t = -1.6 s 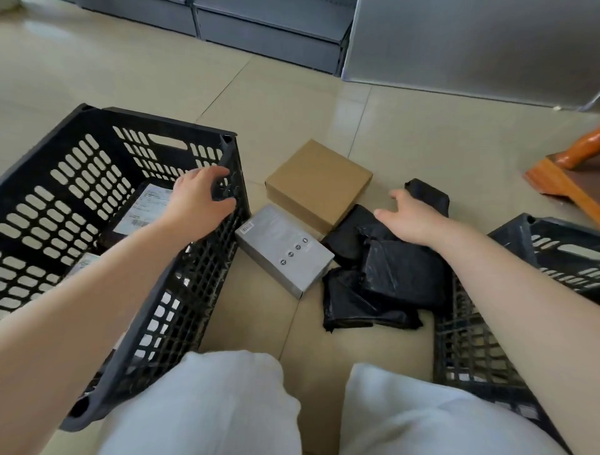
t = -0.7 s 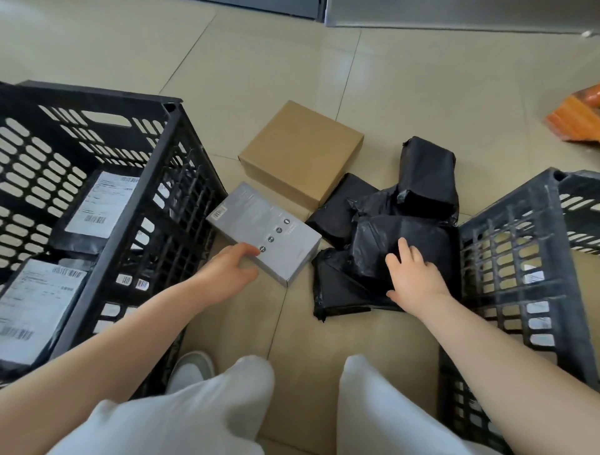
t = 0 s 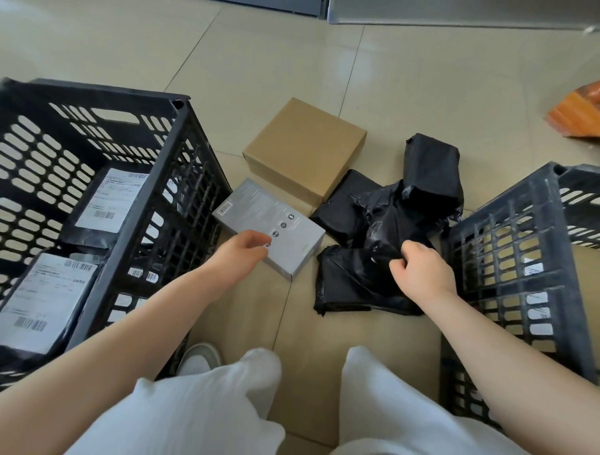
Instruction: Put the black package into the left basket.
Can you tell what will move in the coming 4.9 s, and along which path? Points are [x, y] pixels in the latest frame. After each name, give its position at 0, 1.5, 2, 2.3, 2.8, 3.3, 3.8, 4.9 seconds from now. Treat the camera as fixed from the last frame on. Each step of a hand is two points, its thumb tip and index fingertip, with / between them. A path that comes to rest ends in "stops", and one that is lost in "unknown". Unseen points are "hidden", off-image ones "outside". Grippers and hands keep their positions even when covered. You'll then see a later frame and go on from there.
black package with white label: [398, 236] [316, 233] [298, 235] [276, 175] [100, 118] [111, 200] [135, 195] [136, 183]
left hand: [264, 246]/[271, 234] [273, 238]/[279, 200] [259, 212]/[234, 165] [242, 197]/[225, 173] [53, 144]/[50, 129] [76, 212]/[78, 208] [144, 217]/[108, 197] [121, 154]/[127, 150]
right hand: [402, 260]/[407, 265] [372, 218]/[379, 171] [328, 244]/[332, 232] [296, 191]/[289, 188] [163, 144]/[171, 156] [157, 230]/[134, 193] [169, 237]/[137, 197] [217, 211]/[196, 174]

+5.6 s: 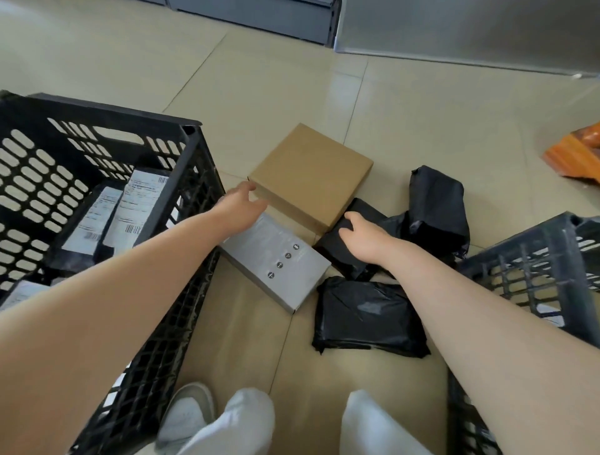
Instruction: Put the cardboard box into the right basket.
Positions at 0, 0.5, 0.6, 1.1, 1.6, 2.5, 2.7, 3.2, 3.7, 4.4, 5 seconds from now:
brown cardboard box: [310, 174] [310, 174] [310, 174] [312, 174] [310, 179] [342, 194] [346, 198] [369, 234] [360, 251] [331, 260] [414, 261]
left hand: [265, 198]/[254, 181] [263, 196]/[245, 174] [265, 193]/[245, 171] [264, 182]/[244, 166] [265, 175]/[251, 172] [276, 171]/[261, 170] [264, 178]/[261, 172] [263, 236]/[274, 172] [292, 223]/[279, 191] [321, 226]/[309, 180] [464, 222]/[496, 154]
right hand: [341, 224]/[347, 208] [331, 226]/[343, 221] [330, 229]/[337, 229] [325, 225]/[339, 215] [345, 207]/[355, 206] [421, 199]/[414, 198] [444, 198]/[438, 186] [453, 242]/[463, 202] [442, 248]/[456, 216] [442, 223]/[496, 166] [525, 270]/[554, 153]

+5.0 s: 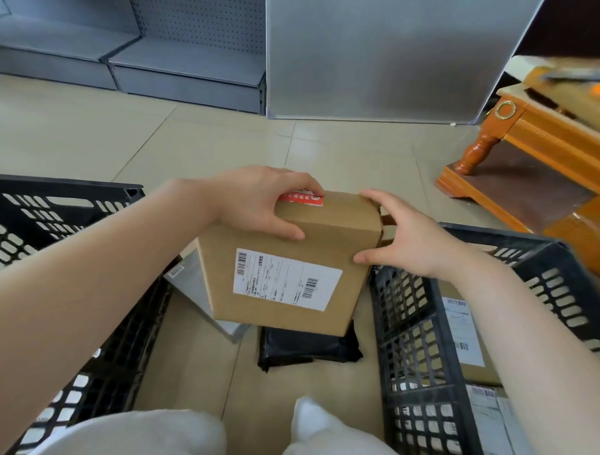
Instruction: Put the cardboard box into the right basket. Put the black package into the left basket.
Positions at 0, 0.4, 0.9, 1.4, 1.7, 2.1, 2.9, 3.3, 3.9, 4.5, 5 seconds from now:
brown cardboard box: [289, 263] [341, 228] [433, 213] [556, 272] [561, 298] [507, 327] [482, 318] [482, 318] [454, 307] stops
left hand: [305, 231]/[322, 189] [274, 201]/[243, 148] [365, 221]/[337, 196] [457, 323]/[422, 288] [466, 340]/[422, 294] [460, 352]/[434, 307] [456, 348]/[442, 308] [457, 347]/[425, 307] [327, 231]/[323, 221] [223, 309]/[222, 294] [228, 341]/[235, 341]
right hand: [351, 256]/[359, 185] [406, 233]/[416, 218] [505, 253]/[502, 252] outside outside [573, 373]/[567, 373] [523, 362]/[519, 366] [521, 366]/[523, 387] [543, 280]/[565, 283] [332, 294]/[345, 274] [328, 360]/[320, 346]

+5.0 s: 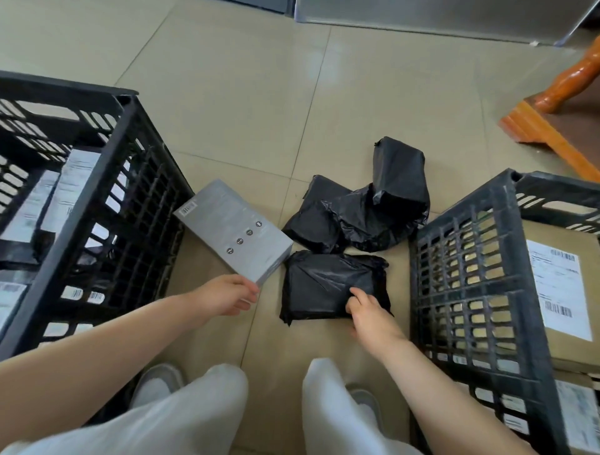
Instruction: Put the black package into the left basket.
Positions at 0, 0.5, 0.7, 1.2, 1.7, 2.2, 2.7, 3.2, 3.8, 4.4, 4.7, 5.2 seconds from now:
black package with white label: [333, 286] [334, 288] [329, 282] [336, 279] [318, 276] [276, 238] [181, 208] [184, 175] [52, 117] outside outside [30, 196]
left hand: [249, 293]/[256, 293] [248, 305]/[259, 306] [252, 308]/[260, 306] [282, 303]/[283, 296] [298, 294]/[303, 283] [257, 241]/[248, 216] [135, 189]/[166, 161] [93, 160]/[34, 100] outside outside outside [33, 224]/[3, 204]
right hand: [359, 320]/[349, 304] [369, 342]/[356, 321] [352, 289]/[354, 292] [365, 268]/[359, 266] [350, 278]/[346, 281] [345, 229]/[350, 201] [228, 206]/[214, 144] [206, 193]/[224, 169] [38, 145]/[73, 150] [44, 237]/[75, 198] [47, 238]/[74, 198] [49, 240]/[77, 206]

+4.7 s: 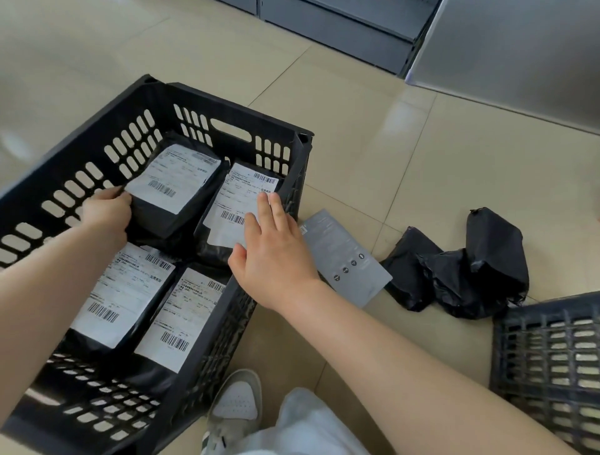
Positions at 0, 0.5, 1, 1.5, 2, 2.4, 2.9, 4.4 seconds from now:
black package with white label: [173, 188] [194, 192] [194, 193] [207, 186] stops
thick black package with white label: [497, 249] [497, 249] [497, 249] [497, 249] [497, 249] [497, 249] [497, 249] [472, 306]
small flat black package: [410, 268] [410, 268] [410, 268] [410, 268] [410, 268] [410, 268] [410, 268] [430, 331]
crumpled black package: [459, 285] [459, 285] [459, 285] [459, 285] [459, 285] [459, 285] [459, 285] [445, 373]
left hand: [128, 191]/[123, 183] [193, 217]/[171, 194] [195, 214]/[161, 179] [231, 175]/[207, 144] [369, 165]/[348, 136] [410, 240]/[408, 203] [370, 251]/[368, 228] [382, 326]/[385, 314]
right hand: [240, 241]/[256, 211] [241, 242]/[254, 217] [237, 242]/[247, 218] [309, 235]/[313, 201] [455, 247]/[461, 232] [473, 269]/[476, 257] [468, 286]/[474, 263] [450, 346]/[451, 350]

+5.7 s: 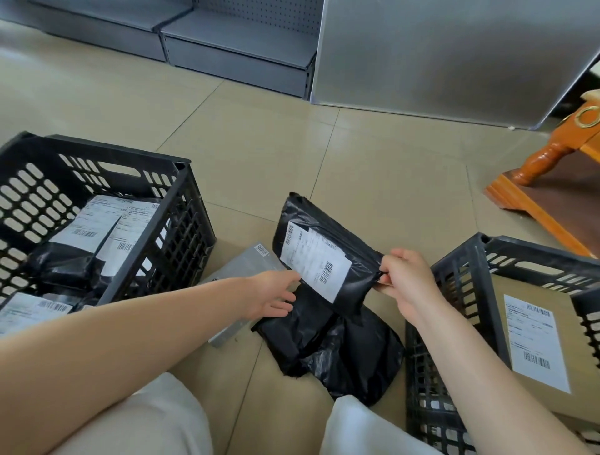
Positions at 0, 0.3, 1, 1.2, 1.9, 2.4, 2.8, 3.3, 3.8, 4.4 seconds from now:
thick black package with white label: [325, 255] [311, 240] [300, 229] [264, 223] [89, 200] [18, 296] [35, 331] [42, 343] [35, 363] [40, 367]
left hand: [299, 278]/[289, 286] [296, 259]/[287, 276] [286, 243]/[277, 232] [244, 229]/[242, 222] [30, 215]/[48, 218] outside outside/[12, 338] [94, 328]/[63, 273] [65, 357]/[74, 297] [87, 361]/[78, 294]
right hand: [384, 271]/[384, 256] [368, 279]/[362, 274] [328, 284]/[324, 279] [311, 279]/[316, 274] [209, 248]/[211, 239] [125, 296]/[107, 260] [131, 308]/[114, 262] [133, 310]/[113, 262] [133, 311]/[115, 262] [138, 308]/[113, 260]

